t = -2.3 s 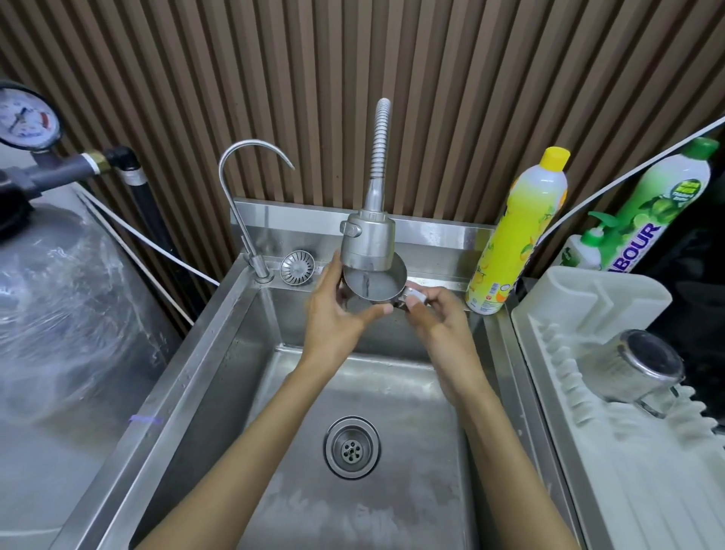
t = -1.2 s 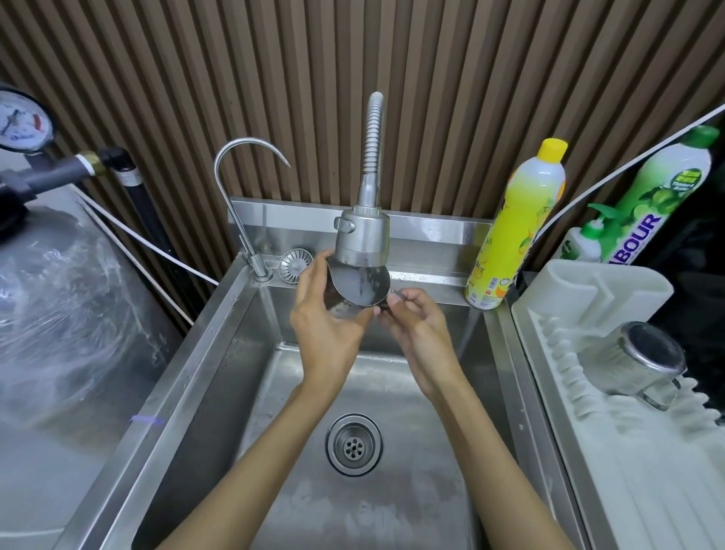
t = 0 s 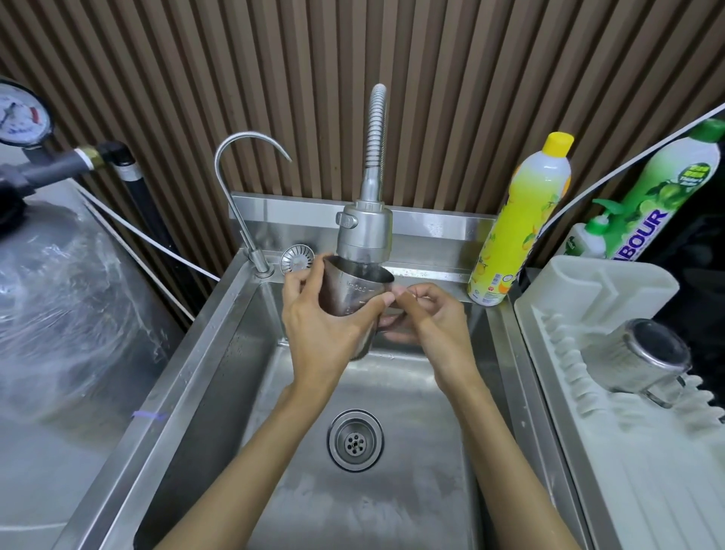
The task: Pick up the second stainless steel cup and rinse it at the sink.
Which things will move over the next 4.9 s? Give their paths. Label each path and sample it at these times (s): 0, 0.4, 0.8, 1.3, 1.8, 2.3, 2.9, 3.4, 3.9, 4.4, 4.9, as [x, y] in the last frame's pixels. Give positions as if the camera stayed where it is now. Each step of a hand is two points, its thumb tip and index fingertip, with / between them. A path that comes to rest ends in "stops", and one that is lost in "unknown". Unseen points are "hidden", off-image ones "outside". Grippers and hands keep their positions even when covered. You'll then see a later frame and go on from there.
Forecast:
stainless steel cup with handle: [355, 301] [387, 295] [363, 289] [388, 302] [356, 277] [388, 301] [360, 280] [393, 305] [358, 275] [371, 308] [393, 301]
left hand: [397, 295]/[338, 252] [408, 304]/[366, 273] [398, 299]/[336, 248] [400, 311]/[377, 284] [392, 289]/[344, 228] [409, 306]/[379, 285] [394, 293]/[341, 230] [405, 312]/[386, 286] [387, 291]/[340, 227] [388, 315]/[364, 301] [383, 342]/[380, 330]
right hand: [391, 286]/[398, 298] [412, 276]/[424, 284] [400, 283]/[406, 292] [405, 277]/[422, 290] [390, 279]/[395, 289] [404, 276]/[423, 290] [395, 283]/[399, 293] [405, 281]/[428, 298] [388, 283]/[399, 291] [394, 295]/[403, 301] [394, 313]/[383, 304]

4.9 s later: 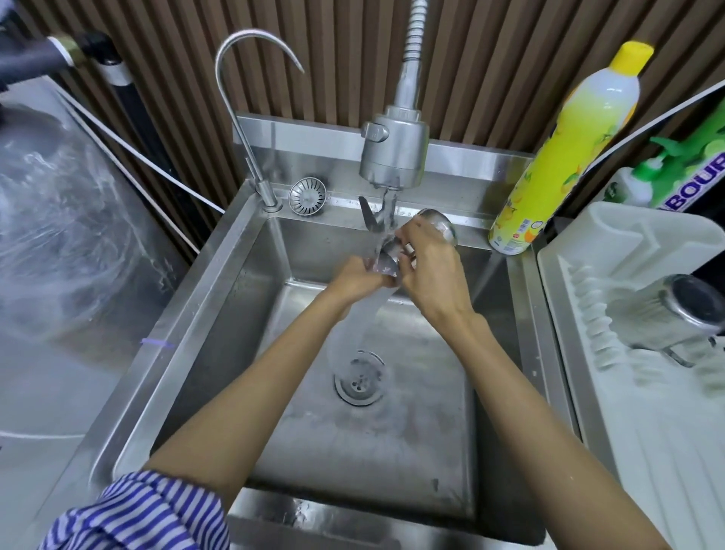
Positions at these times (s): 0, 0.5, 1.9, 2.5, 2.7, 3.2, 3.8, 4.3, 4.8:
stainless steel cup with handle: [412, 242] [414, 238] [376, 224] [383, 207] [376, 211] [414, 246] [373, 237] [394, 213] [370, 245]
left hand: [398, 284]/[395, 273] [408, 298]/[392, 265] [419, 239]/[350, 180] [418, 227]/[373, 172] [406, 233]/[362, 164] [435, 244]/[401, 224] [424, 224]/[355, 183] [419, 245]/[385, 199] [421, 231]/[356, 201]
right hand: [413, 254]/[402, 243] [419, 242]/[420, 236] [415, 224]/[412, 238] [419, 209]/[435, 218] [405, 230]/[413, 240] [438, 204]/[456, 223] [413, 217]/[415, 238] [431, 211]/[448, 216] [407, 222]/[411, 240]

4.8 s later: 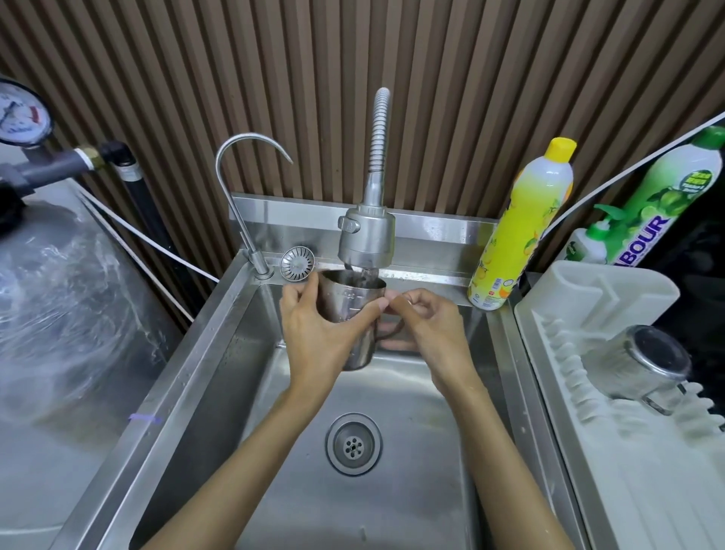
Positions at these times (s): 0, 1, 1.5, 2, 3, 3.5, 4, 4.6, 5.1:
stainless steel cup with handle: [352, 314] [359, 322] [367, 281] [361, 325] [362, 321] [361, 278] [359, 323] [362, 286] [371, 329]
left hand: [397, 301]/[339, 274] [390, 304]/[352, 288] [400, 301]/[345, 250] [395, 294]/[359, 294] [388, 294]/[360, 288] [393, 299]/[351, 251] [384, 297]/[354, 293] [396, 303]/[347, 245] [391, 309]/[371, 299]
right hand: [385, 292]/[390, 308] [385, 290]/[399, 306] [399, 286]/[409, 295] [392, 287]/[404, 308] [392, 284]/[402, 300] [394, 286]/[403, 294] [390, 288]/[404, 305] [397, 288]/[409, 297] [394, 287]/[410, 307]

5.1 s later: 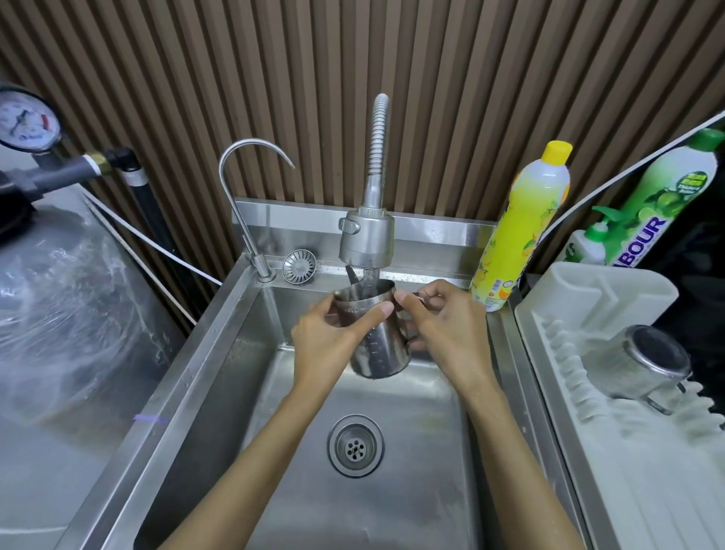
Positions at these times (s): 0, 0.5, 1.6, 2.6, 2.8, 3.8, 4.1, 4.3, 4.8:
stainless steel cup with handle: [372, 329] [365, 284] [361, 285] [367, 284] [358, 290] [395, 292] [412, 270] [394, 292] [356, 290]
left hand: [391, 310]/[371, 299] [398, 297]/[351, 251] [391, 301]/[350, 245] [396, 304]/[361, 255] [393, 307]/[349, 248] [381, 340]/[381, 323] [390, 348]/[380, 323] [403, 335]/[376, 300] [382, 304]/[331, 246]
right hand: [393, 288]/[409, 307] [401, 286]/[407, 296] [392, 294]/[400, 300] [398, 293]/[410, 300] [388, 300]/[396, 309] [388, 312]/[374, 296] [404, 302]/[392, 292] [407, 293]/[415, 290] [386, 293]/[397, 306]

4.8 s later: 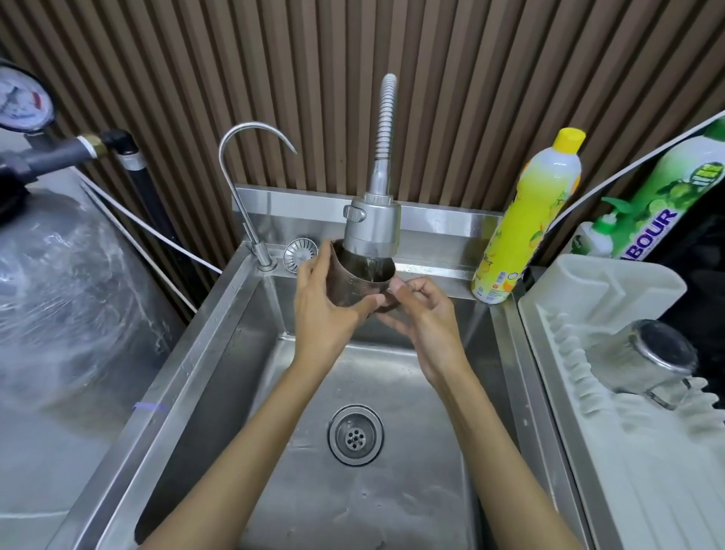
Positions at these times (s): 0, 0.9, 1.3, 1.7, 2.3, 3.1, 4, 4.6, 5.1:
stainless steel cup with handle: [359, 280] [361, 283] [396, 305] [362, 279] [388, 310] [368, 302] [357, 298] [364, 277] [372, 323]
left hand: [386, 295]/[334, 234] [385, 299]/[331, 238] [418, 317]/[390, 299] [392, 297]/[343, 236] [407, 312]/[382, 295] [395, 295]/[338, 254] [392, 304]/[324, 255] [392, 295]/[337, 236] [400, 311]/[365, 293]
right hand: [390, 283]/[400, 297] [389, 289]/[389, 301] [409, 283]/[422, 292] [395, 286]/[409, 293] [403, 279]/[418, 293] [403, 280]/[410, 293] [391, 288]/[403, 299] [396, 282]/[414, 286] [395, 288]/[415, 305]

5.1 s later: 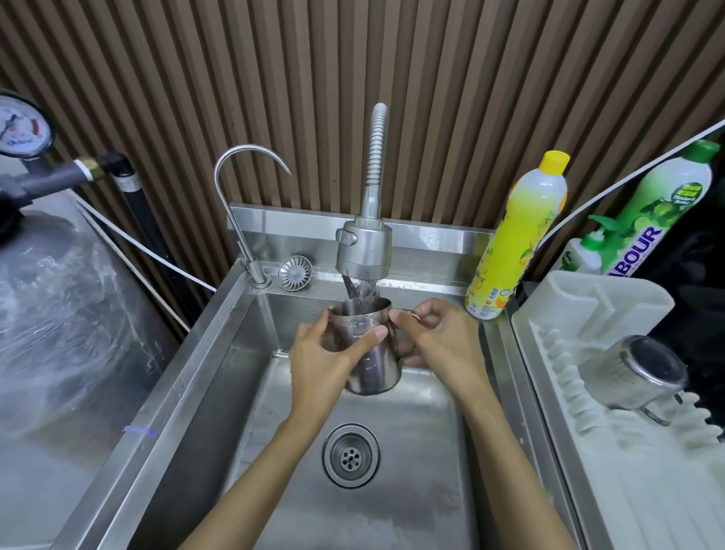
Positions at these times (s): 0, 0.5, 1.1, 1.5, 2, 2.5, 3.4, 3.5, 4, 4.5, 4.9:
stainless steel cup with handle: [366, 344] [359, 298] [381, 319] [350, 299] [379, 322] [351, 302] [354, 301] [348, 307] [373, 303] [346, 321] [378, 320]
left hand: [393, 332]/[359, 313] [386, 316]/[341, 257] [402, 337]/[377, 300] [386, 317]/[336, 254] [395, 339]/[374, 310] [393, 315]/[349, 260] [382, 318]/[343, 253] [388, 321]/[338, 265] [394, 333]/[364, 287] [385, 321]/[334, 277] [401, 336]/[370, 303]
right hand: [389, 308]/[408, 326] [391, 300]/[403, 307] [401, 298]/[417, 306] [385, 303]/[395, 310] [398, 301]/[417, 314] [386, 300]/[396, 311] [384, 308]/[395, 315] [382, 309]/[391, 317] [402, 297]/[413, 300] [381, 306]/[388, 319] [398, 300]/[413, 310]

